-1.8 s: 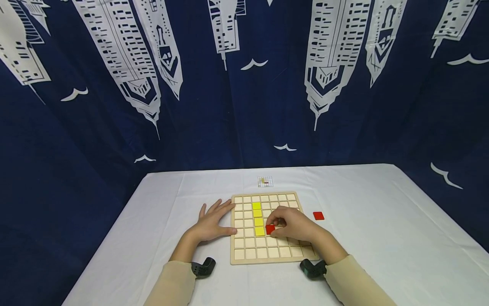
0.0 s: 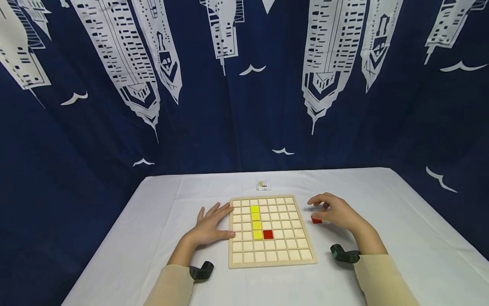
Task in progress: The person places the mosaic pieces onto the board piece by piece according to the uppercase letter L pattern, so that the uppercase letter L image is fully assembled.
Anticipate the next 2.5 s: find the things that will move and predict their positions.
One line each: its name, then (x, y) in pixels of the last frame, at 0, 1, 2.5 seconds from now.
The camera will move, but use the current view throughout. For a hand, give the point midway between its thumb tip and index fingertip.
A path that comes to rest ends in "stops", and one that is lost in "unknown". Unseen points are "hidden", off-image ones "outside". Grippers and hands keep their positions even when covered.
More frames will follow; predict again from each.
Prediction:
red square mosaic tile: (316, 220) (314, 218) (279, 230)
right hand: (315, 211) (317, 219) (284, 233)

